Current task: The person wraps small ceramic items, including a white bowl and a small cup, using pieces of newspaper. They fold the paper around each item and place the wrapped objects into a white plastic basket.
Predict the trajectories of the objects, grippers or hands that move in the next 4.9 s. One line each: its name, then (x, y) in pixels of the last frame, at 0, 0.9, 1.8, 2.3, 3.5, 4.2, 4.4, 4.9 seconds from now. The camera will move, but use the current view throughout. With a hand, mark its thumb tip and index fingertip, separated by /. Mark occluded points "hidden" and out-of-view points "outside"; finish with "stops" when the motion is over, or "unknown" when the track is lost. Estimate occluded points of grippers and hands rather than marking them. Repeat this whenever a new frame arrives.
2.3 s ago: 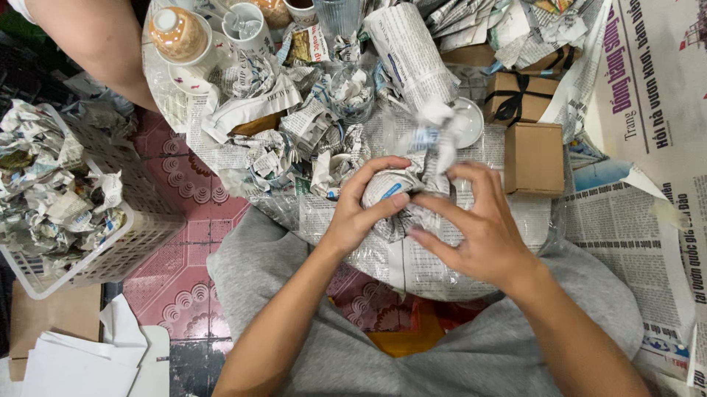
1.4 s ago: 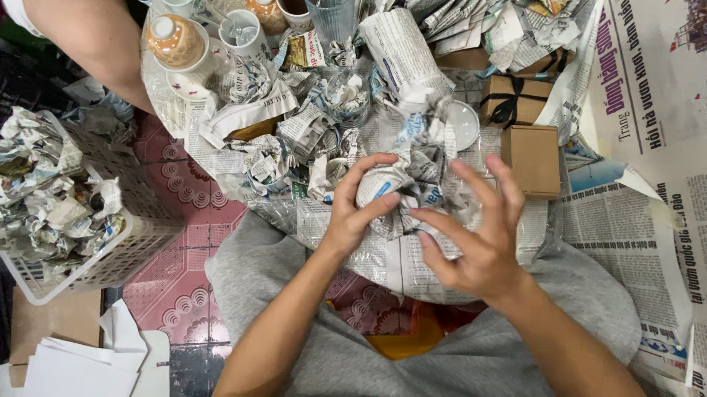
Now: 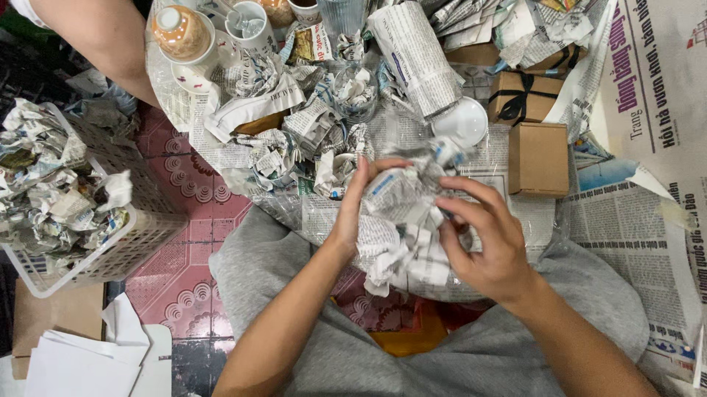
small white bowl: hidden (420, 257) (428, 251) (445, 214) hidden (423, 178) stops
newspaper sheet with blue headline: (407, 221) (404, 282) (418, 275) (405, 266) (410, 200) (424, 228) (427, 213) (416, 212)
left hand: (357, 160)/(405, 168) (400, 206)/(426, 235) (401, 193)/(432, 216) (405, 219)/(402, 215) (405, 189)/(404, 183) (391, 217)/(411, 176) (365, 206)/(409, 145) (407, 224)/(419, 189)
right hand: (442, 227)/(443, 206) (427, 260)/(410, 210) (431, 235)/(422, 219) (452, 198)/(446, 185) (436, 220)/(445, 155) (448, 215)/(442, 210) (452, 218)/(447, 207) (444, 233)/(430, 200)

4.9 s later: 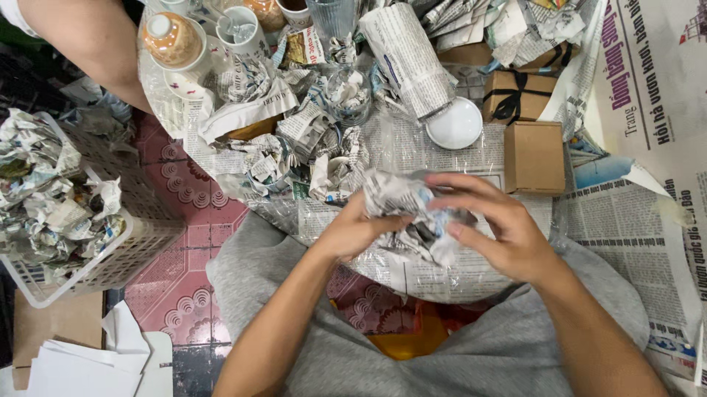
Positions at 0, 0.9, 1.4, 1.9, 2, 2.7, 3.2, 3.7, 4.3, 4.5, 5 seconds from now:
newspaper sheet with blue headline: (414, 215) (419, 208) (432, 213) (433, 222) (426, 214) (427, 200) (446, 193) (436, 186) (477, 167) (445, 183) (435, 186)
left hand: (406, 227)/(417, 192) (398, 212)/(404, 196) (402, 217)/(420, 192) (407, 230)/(416, 213) (406, 226)/(415, 207) (419, 227)/(422, 193) (421, 204)/(427, 185) (415, 200)/(414, 177) (415, 200)/(414, 170) (426, 226)/(402, 154) (421, 216)/(400, 153)
right hand: (442, 236)/(427, 203) (425, 235)/(424, 185) (439, 216)/(436, 190) (454, 221)/(431, 224) (467, 222)/(437, 218) (405, 227)/(431, 158) (436, 204)/(436, 169) (430, 205)/(433, 159) (478, 172)/(485, 150) (452, 191)/(458, 171) (425, 193)/(443, 176)

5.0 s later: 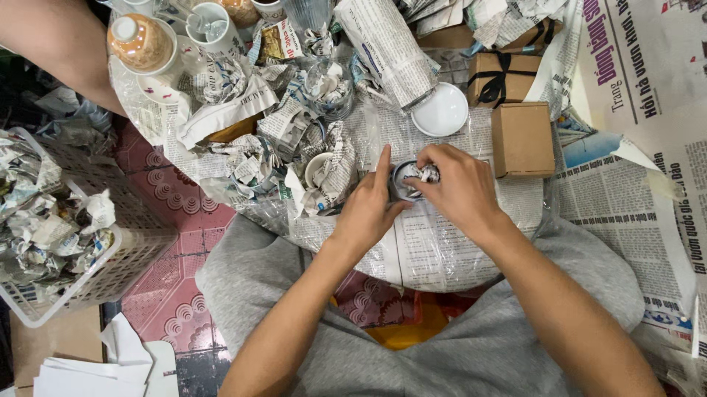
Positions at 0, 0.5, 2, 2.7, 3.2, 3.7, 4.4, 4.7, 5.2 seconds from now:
small white bowl: (410, 182) (417, 178) outside hidden hidden hidden hidden hidden hidden
newspaper sheet with blue headline: (420, 176) (419, 175) outside hidden hidden hidden hidden hidden hidden
small white cup: (321, 171) (321, 171) (321, 171) (321, 171) (321, 171) (349, 182) (350, 198) (370, 189) (424, 176)
crumpled newspaper piece: (325, 174) (325, 174) (325, 174) (325, 174) (325, 174) (350, 177) (349, 194) (371, 185) (421, 174)
left hand: (408, 208)/(382, 145) (413, 216)/(400, 157) (347, 134)/(350, 119) (325, 133)/(328, 117) (279, 229)/(288, 214) (353, 213)/(340, 189) (345, 228)/(321, 174) (368, 234)/(333, 166) (404, 247)/(362, 177)
right hand: (410, 184)/(427, 165) (409, 206)/(418, 145) outside (352, 64)/(348, 40) (347, 212)/(362, 123) (358, 203)/(360, 147) (361, 225)/(370, 160) (367, 215)/(390, 151) (409, 202)/(430, 140)

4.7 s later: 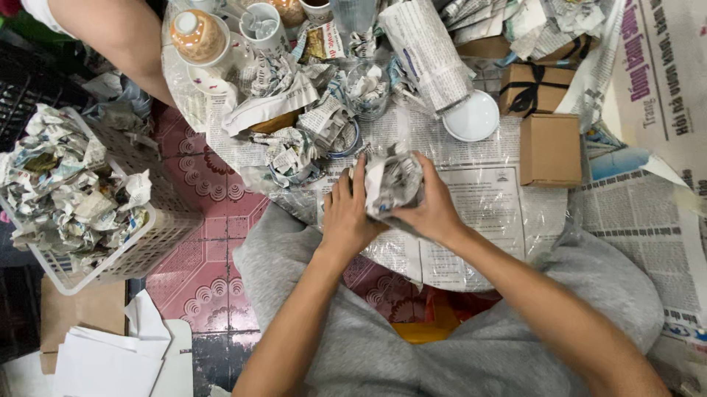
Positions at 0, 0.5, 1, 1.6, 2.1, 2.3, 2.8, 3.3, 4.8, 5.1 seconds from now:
small white cup: (393, 185) (447, 175) (437, 188) (445, 203) (419, 188) (414, 186) (431, 198) (420, 194) (444, 194) (449, 188)
crumpled newspaper piece: (393, 182) (444, 173) (459, 174) (458, 179) (447, 184) (447, 186) (474, 174) (446, 147) (443, 193) (446, 187)
newspaper piece with blue patch: hidden hidden (385, 115) (416, 145) (416, 218) (420, 218) (459, 226) (451, 216) (367, 155) (410, 199)
left hand: (386, 230)/(357, 162) (425, 241)/(389, 172) (372, 142)/(351, 117) (400, 164)/(401, 146) (389, 170)/(421, 177) (426, 215)/(434, 183) (441, 237)/(434, 154) (432, 230)/(412, 158) (358, 164)/(371, 173) (353, 162)/(391, 201)
right hand: (387, 212)/(413, 150) (431, 199)/(454, 141) (468, 196)/(469, 143) (489, 197)/(453, 170) (442, 222)/(447, 142) (431, 227)/(445, 149) (456, 183)/(457, 162) (463, 162)/(481, 119) (440, 223)/(444, 169) (444, 219)/(448, 156)

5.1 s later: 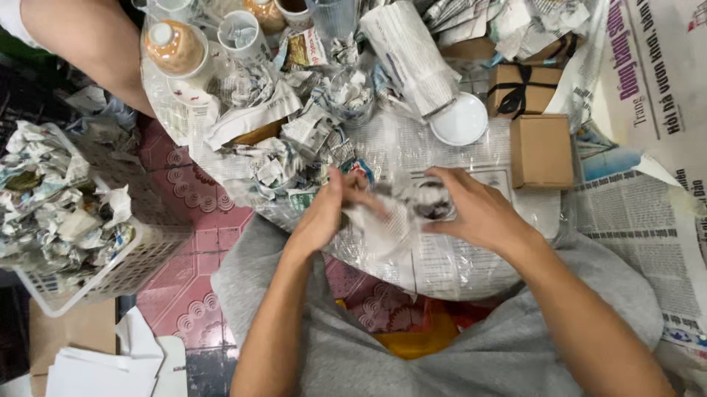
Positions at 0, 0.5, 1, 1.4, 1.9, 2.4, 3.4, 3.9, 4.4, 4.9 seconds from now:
crumpled newspaper piece: (431, 200) (427, 200) (422, 205) (425, 195) (427, 188) (429, 170) (436, 174) (472, 189) (429, 199) (473, 184)
newspaper piece with blue patch: (381, 224) (393, 214) (389, 223) (387, 229) (383, 238) (383, 238) (383, 238) (363, 207) (370, 216) (381, 191)
left hand: (333, 180)/(374, 216) (364, 222)/(382, 207) (414, 234)/(413, 185) (425, 218)/(411, 177) (402, 205)/(398, 165) (375, 174)/(386, 168) (392, 199)/(389, 195) (296, 154)/(344, 158) (319, 161)/(380, 161) (362, 174)/(394, 175)
right hand: (429, 233)/(432, 169) (426, 217)/(433, 198) (428, 206)/(431, 199) (431, 182)/(440, 179) (437, 177)/(432, 157) (480, 137)/(465, 141) (463, 154)/(454, 150) (474, 175)/(471, 153) (436, 219)/(424, 198) (485, 187)/(488, 166)

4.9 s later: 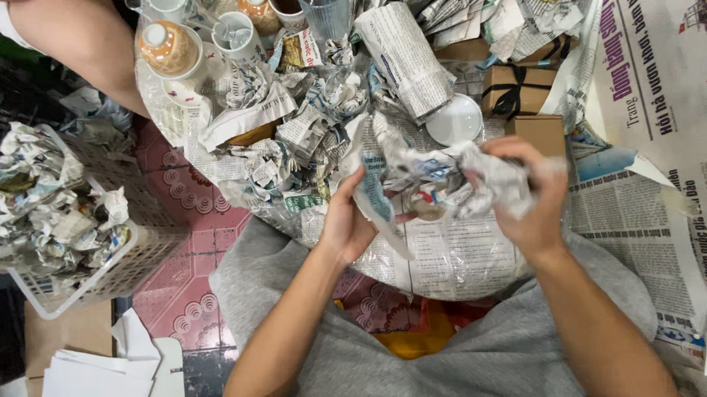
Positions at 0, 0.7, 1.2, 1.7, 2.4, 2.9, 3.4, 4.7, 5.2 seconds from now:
crumpled newspaper piece: (470, 180) (434, 247) (417, 248) (411, 200) (377, 214) (315, 169) (351, 173) (387, 177) (409, 232)
newspaper piece with blue patch: (376, 187) (389, 199) (395, 205) (403, 231) (367, 245) (313, 202) (343, 204) (390, 222) (394, 254)
small newspaper scrap with blue letters: (365, 141) (365, 141) (365, 141) (365, 141) (365, 141) (364, 150) (424, 188) (407, 207) hidden
left hand: (359, 171)/(391, 172) (366, 171)/(395, 177) (392, 210)/(391, 190) (386, 205)/(402, 180) (384, 252)/(385, 225) (334, 203)/(319, 173) (362, 211)/(353, 187) (389, 214)/(391, 187) (382, 220)/(395, 202)
right hand: (482, 183)/(485, 162) (417, 256)/(419, 251) (434, 236)/(425, 226) (426, 194)/(427, 173) (421, 199)/(424, 159) (369, 166)/(373, 149) (434, 186)/(427, 172) (404, 227)/(415, 178) (436, 222)/(410, 190)

